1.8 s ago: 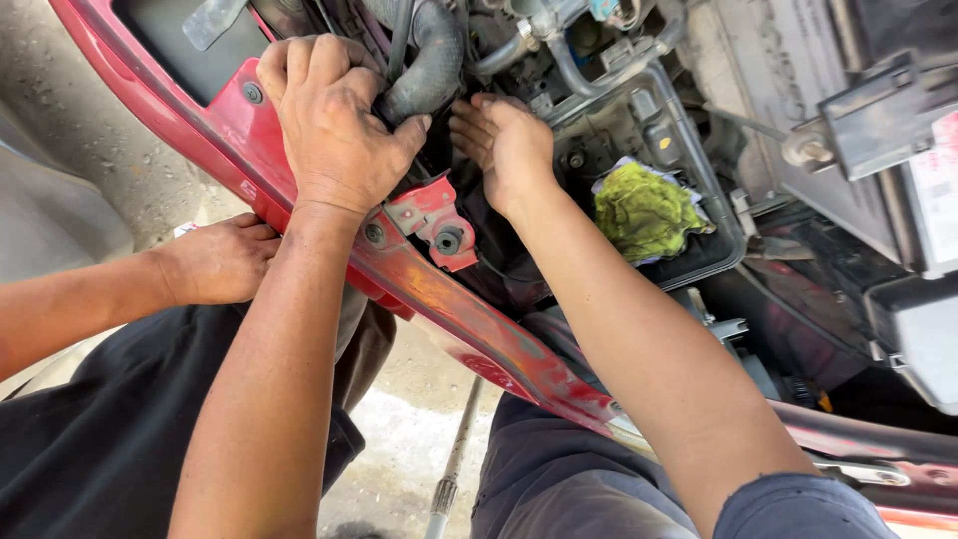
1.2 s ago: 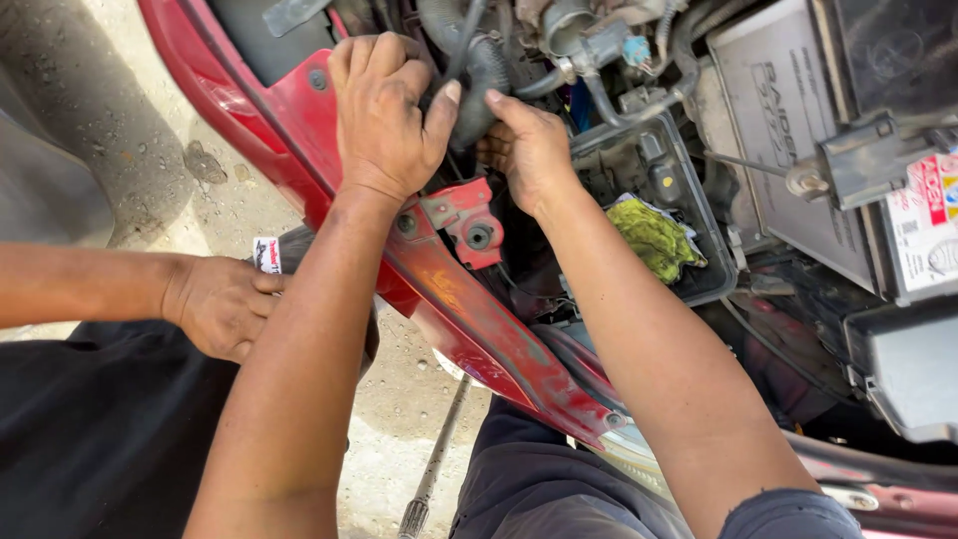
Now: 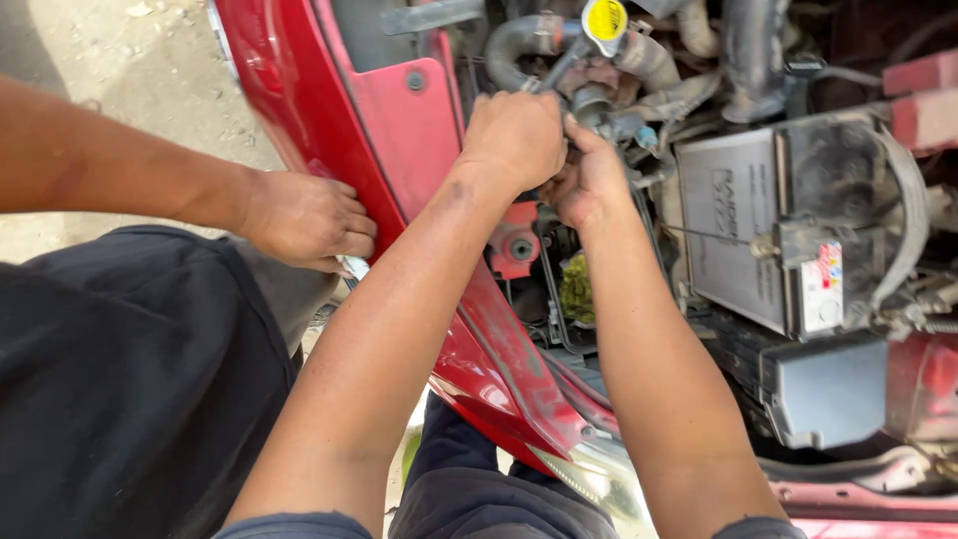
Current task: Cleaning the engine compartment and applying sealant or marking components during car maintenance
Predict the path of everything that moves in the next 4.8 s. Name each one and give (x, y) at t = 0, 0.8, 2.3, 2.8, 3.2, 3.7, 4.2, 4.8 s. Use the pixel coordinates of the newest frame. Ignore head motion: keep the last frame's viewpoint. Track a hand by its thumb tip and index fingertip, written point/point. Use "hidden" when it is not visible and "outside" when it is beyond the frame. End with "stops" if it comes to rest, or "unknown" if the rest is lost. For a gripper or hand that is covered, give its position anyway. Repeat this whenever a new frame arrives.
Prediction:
yellow-green patterned rag: (576, 289) (591, 269) (645, 286) (611, 351) (557, 239) (563, 192) (556, 165) (576, 164)
black rubber radiator hose: (506, 63) (529, 67) hidden hidden hidden (513, 50) (511, 56) (518, 66)
left hand: (550, 135)/(543, 122) (572, 96)/(569, 120) (498, 137)/(511, 140) unknown
right hand: (567, 117)/(559, 143) (583, 287)/(592, 278) (696, 309)/(699, 298) (652, 357)/(671, 350) (578, 261)/(612, 223) (553, 217)/(553, 186) (558, 176)/(552, 143) (563, 174)/(568, 148)

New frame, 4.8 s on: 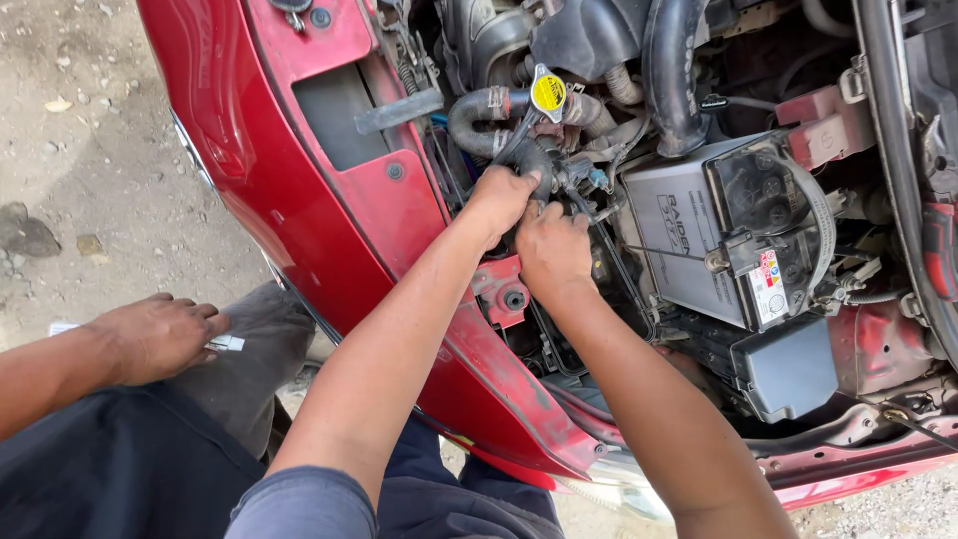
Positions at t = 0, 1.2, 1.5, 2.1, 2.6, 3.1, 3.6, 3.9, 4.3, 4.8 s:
yellow-green patterned rag: (539, 208) (543, 207) (553, 271) (539, 260) (526, 250) (534, 254) (551, 249) (538, 209) (543, 193) (588, 309)
left hand: (544, 175)/(532, 189) (543, 174)/(533, 182) (540, 173)/(531, 187) (541, 177)/(531, 188) (545, 172)/(534, 183) (539, 156)/(536, 185) (539, 159)/(525, 172) (541, 163)/(527, 178) (542, 171)/(533, 185) (544, 188)/(524, 195)
right hand: (534, 227)/(534, 204) (540, 241)/(541, 213) (550, 292)/(554, 260) (544, 252)/(540, 213) (519, 271)/(521, 206) (535, 269)/(529, 202) (550, 253)/(553, 227) (533, 216)/(561, 199) (536, 193)/(560, 187) (609, 321)/(609, 303)

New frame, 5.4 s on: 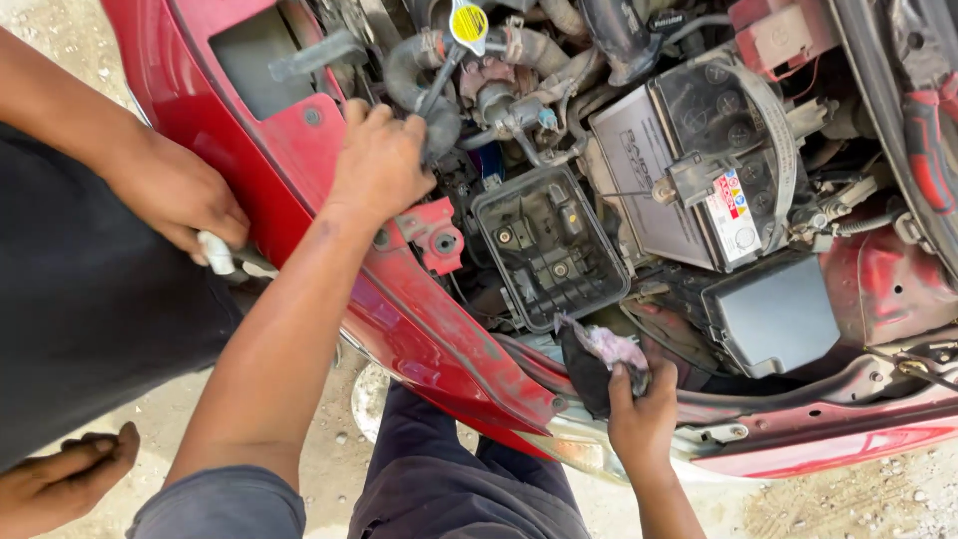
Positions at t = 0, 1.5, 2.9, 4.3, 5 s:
yellow-green patterned rag: (603, 359) (568, 251) stops
ThreeBond sealant box: (217, 253) (217, 253) (177, 310) outside outside
left hand: (424, 177)/(410, 143) (424, 130)/(382, 134) (77, 440)/(75, 452) outside outside
right hand: (621, 369)/(636, 365) (639, 371)/(652, 376) (624, 347)/(641, 349) outside outside

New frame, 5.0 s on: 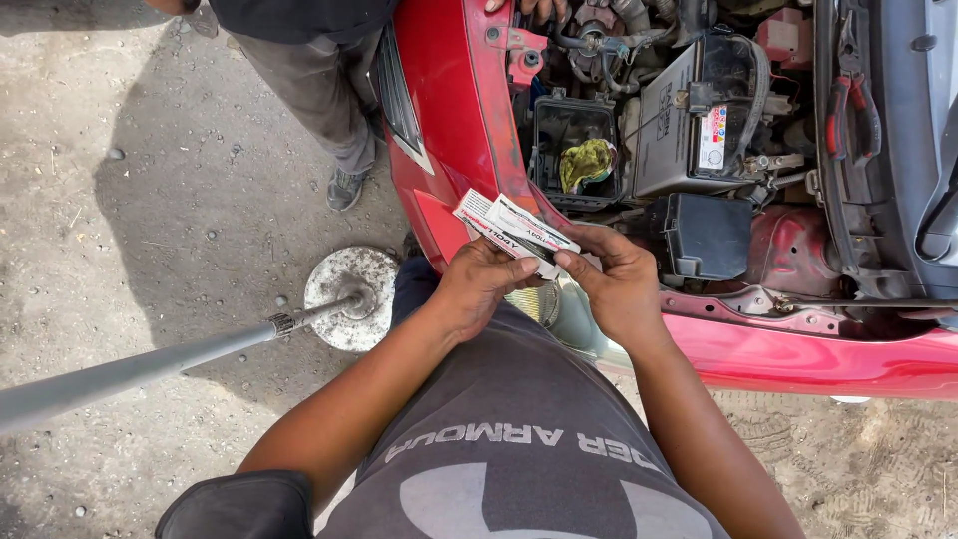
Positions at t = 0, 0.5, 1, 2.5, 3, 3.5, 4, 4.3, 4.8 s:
ThreeBond sealant box: (501, 240) (509, 234) (547, 243) (730, 235) stops
white sealant tube: (534, 228) (534, 226) (575, 236) (570, 272) (548, 281) (549, 288) (554, 285) (501, 263) (395, 265)
small white tube cap: hidden hidden hidden hidden (580, 277) (585, 289) (599, 285) (640, 253) (703, 231)
left hand: (549, 260)/(541, 243) (548, 263)/(536, 251) (544, 292)/(534, 274) (569, 284)/(547, 272) (558, 298)/(540, 290) (556, 303)/(545, 288) (573, 298)/(565, 280) (516, 275)/(510, 258) (412, 262)/(411, 265)
right hand: (555, 257)/(566, 226) (558, 244)/(556, 229) (580, 272)/(593, 255) (606, 247)/(595, 291) (582, 276)/(586, 277) (574, 296)/(578, 280) (597, 297)/(611, 280) (630, 267)/(644, 244) (696, 235)/(709, 230)

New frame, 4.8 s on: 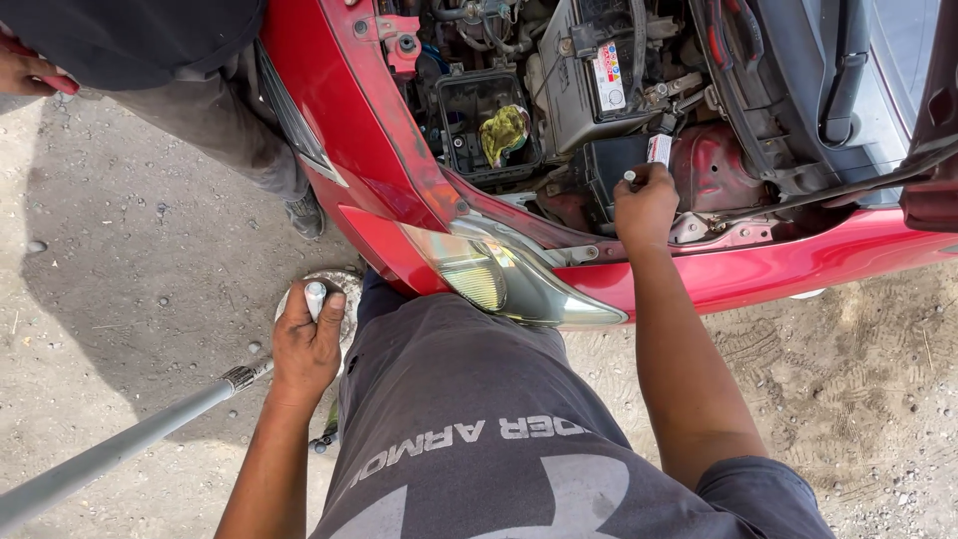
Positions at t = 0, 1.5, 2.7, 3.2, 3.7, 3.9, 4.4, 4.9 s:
white sealant tube: (314, 299) (402, 264) (396, 245) (379, 208) (333, 80) (326, 2) outside outside
left hand: (331, 292)/(332, 294) (416, 255)/(408, 242) (392, 240)/(381, 235) (369, 211)/(355, 206) (351, 62)/(355, 82) outside outside/(356, 8) outside/(355, 14)
right hand: (624, 183)/(635, 174) (462, 293)/(440, 230) (425, 299)/(404, 226) (407, 247)/(379, 196) (384, 103)/(364, 81) (415, 70)/(404, 51) (446, 61)/(442, 37) (398, 43)/(395, 19)

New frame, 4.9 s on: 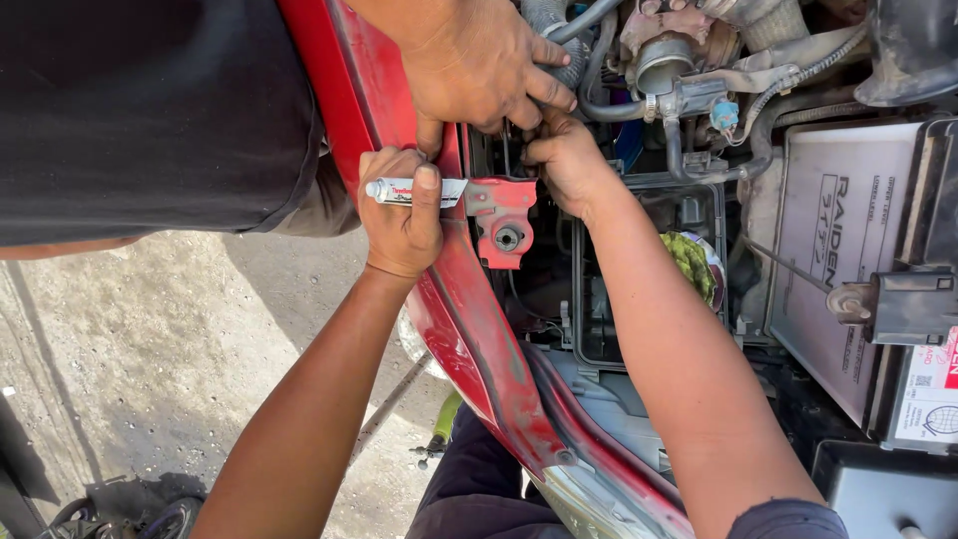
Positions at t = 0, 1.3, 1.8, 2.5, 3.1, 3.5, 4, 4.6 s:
right hand: (514, 156)/(513, 115) (520, 149)/(518, 138) (533, 175)/(509, 148) (536, 183)/(512, 153) (525, 158)/(518, 127) (521, 148)/(518, 126) (519, 152)/(510, 136) (534, 159)/(523, 124)

